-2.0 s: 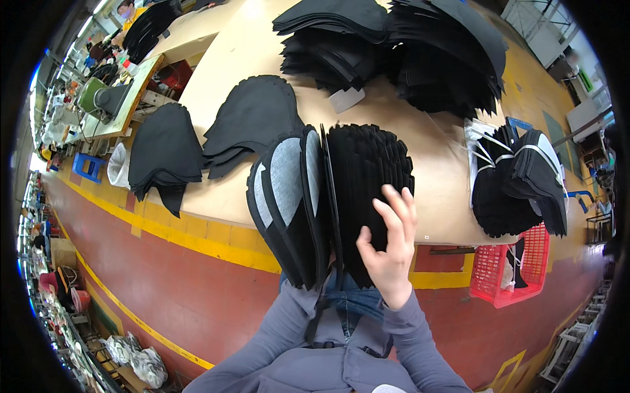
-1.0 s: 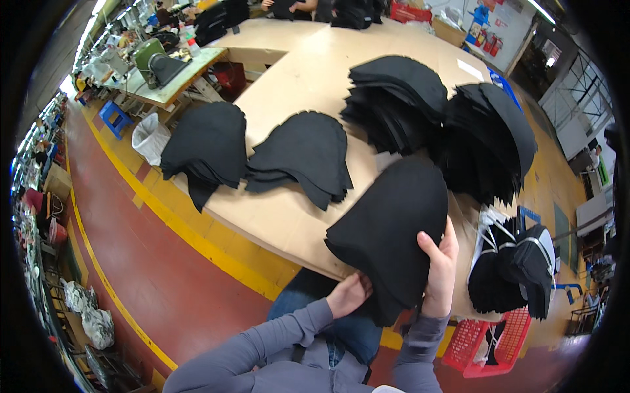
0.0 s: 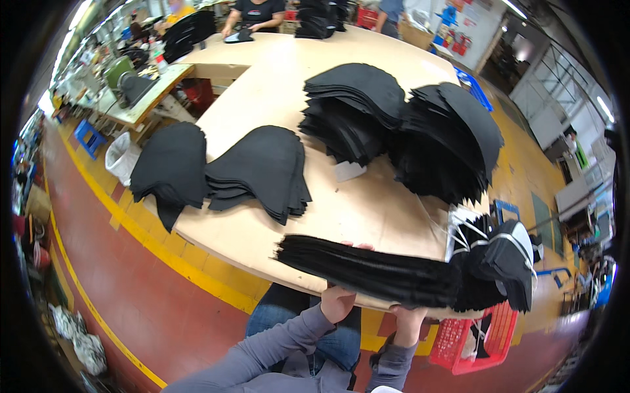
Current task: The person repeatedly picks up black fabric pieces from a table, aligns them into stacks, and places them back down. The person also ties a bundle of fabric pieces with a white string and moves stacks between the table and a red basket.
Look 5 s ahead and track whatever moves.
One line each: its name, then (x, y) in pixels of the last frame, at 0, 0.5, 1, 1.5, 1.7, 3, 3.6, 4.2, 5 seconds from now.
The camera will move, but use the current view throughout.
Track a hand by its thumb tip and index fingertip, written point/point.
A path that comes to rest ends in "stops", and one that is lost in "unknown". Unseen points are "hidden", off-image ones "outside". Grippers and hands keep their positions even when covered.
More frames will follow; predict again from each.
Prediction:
stack of black fabric pieces: (372, 272) (418, 239) (412, 236) stops
stack of black fabric pieces: (171, 161) (171, 161) (177, 158) (164, 161) (224, 196) (311, 247) (325, 259) (333, 255) (331, 259)
left hand: (343, 270)/(353, 243) (193, 194)/(185, 190) (168, 155)/(164, 160) (167, 185)/(146, 176) (197, 234)/(170, 204) (249, 243)/(242, 213) (298, 246)/(296, 211) (300, 252)/(309, 210) (296, 250)/(303, 210)
right hand: (390, 295)/(424, 269) (436, 246)/(450, 233) (425, 261)/(437, 244) (291, 280)/(316, 243) (272, 266)/(311, 219) (320, 282)/(340, 258) (352, 283)/(379, 241) (378, 271)/(384, 264) (385, 271)/(384, 265)

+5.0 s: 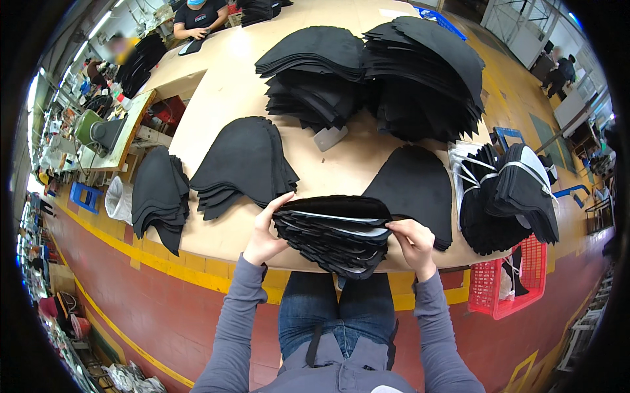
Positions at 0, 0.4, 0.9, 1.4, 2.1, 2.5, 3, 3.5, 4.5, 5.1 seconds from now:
stack of black fabric pieces: (333, 234) (331, 246) (339, 235) (336, 241) (347, 243) (341, 222) (331, 233) (326, 230) (332, 244) (327, 242)
black fabric piece with grey lining: (157, 179) (157, 179) (157, 179) (157, 179) (157, 179) (157, 179) (157, 179) (156, 182) (327, 219) (343, 222)
left hand: (297, 235)/(290, 192) (301, 238)/(300, 204) (317, 252)/(313, 215) (308, 241)/(285, 213) (312, 240)/(302, 224) (262, 226)/(259, 208) (178, 204)/(174, 186) (174, 197)/(169, 188) (292, 247)/(292, 244) (309, 225)/(311, 212)
right hand: (394, 231)/(391, 225) (371, 231)/(372, 219) (356, 229)/(382, 193) (364, 224)/(369, 214) (396, 221)/(395, 214) (367, 246)/(371, 227) (362, 244)/(364, 238) (359, 244)/(361, 239) (355, 246)/(357, 243) (382, 251)/(388, 237)

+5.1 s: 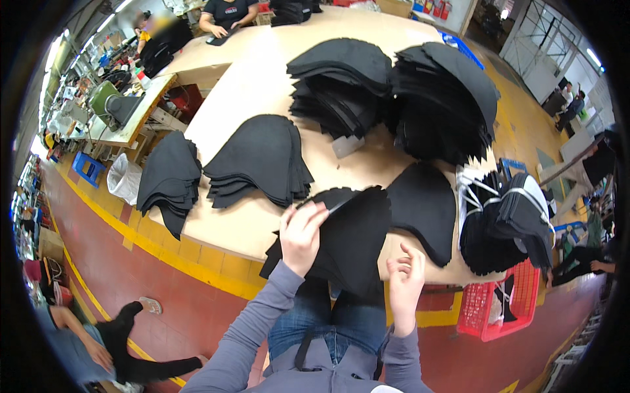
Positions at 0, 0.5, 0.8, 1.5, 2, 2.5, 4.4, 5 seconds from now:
stack of black fabric pieces: (335, 246) (328, 227) (334, 235) (329, 223) (337, 234) (341, 214) (318, 229) (314, 239)
black fabric piece with grey lining: (352, 228) (365, 247) hidden hidden hidden hidden hidden hidden
left hand: (319, 227)/(323, 214) (331, 258)/(341, 239) (304, 244)/(288, 211) (305, 236)/(294, 201) (316, 246)/(305, 206) (276, 348)/(310, 317) (308, 256)/(299, 242) (316, 254)/(273, 192)
right hand: (386, 260)/(393, 247) (360, 273)/(361, 254) (374, 258)/(384, 242) (351, 251)/(373, 223) (356, 253)/(368, 222) (367, 237)/(367, 227) (412, 236)/(383, 210) (414, 225)/(392, 190)

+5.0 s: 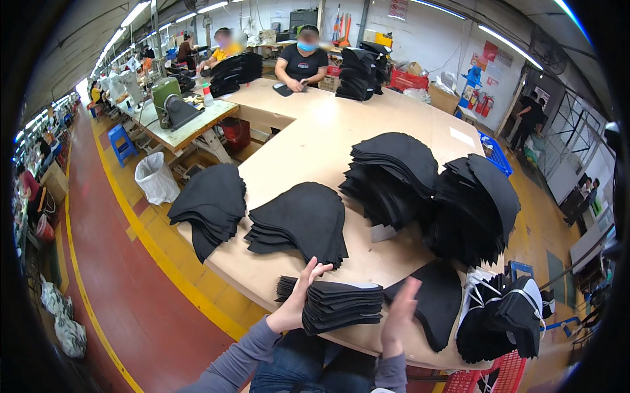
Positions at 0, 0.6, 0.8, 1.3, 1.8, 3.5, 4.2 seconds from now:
stack of black fabric pieces: (337, 305) (326, 287) (319, 286) (321, 292) (312, 308) (350, 309) (347, 326)
left hand: (333, 318)/(313, 257) (323, 310)/(296, 249) (317, 306)/(298, 258) (305, 298)/(292, 268) (288, 314)/(284, 279) (285, 345)/(295, 320) (334, 353)/(353, 360)
right hand: (420, 310)/(408, 278) (382, 288)/(378, 265) (373, 281)/(378, 262) (323, 343)/(370, 296) (328, 332)/(350, 313) (355, 344)/(364, 318) (370, 343)/(360, 318)

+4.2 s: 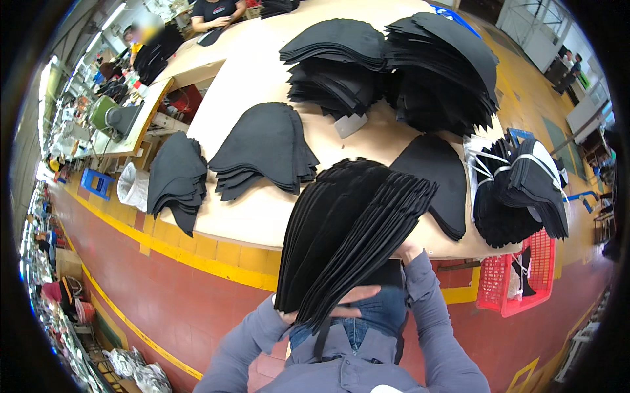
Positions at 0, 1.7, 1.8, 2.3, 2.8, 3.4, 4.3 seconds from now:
stack of black fabric pieces: (349, 236) (332, 220) (332, 221) (333, 218) (332, 218) (336, 220) (340, 223)
right hand: (383, 247)/(366, 221) (345, 240)/(357, 205) (348, 240)/(359, 204) (324, 251)/(357, 201) (339, 251)/(357, 211) (369, 242)/(361, 227) (341, 253)/(346, 236)

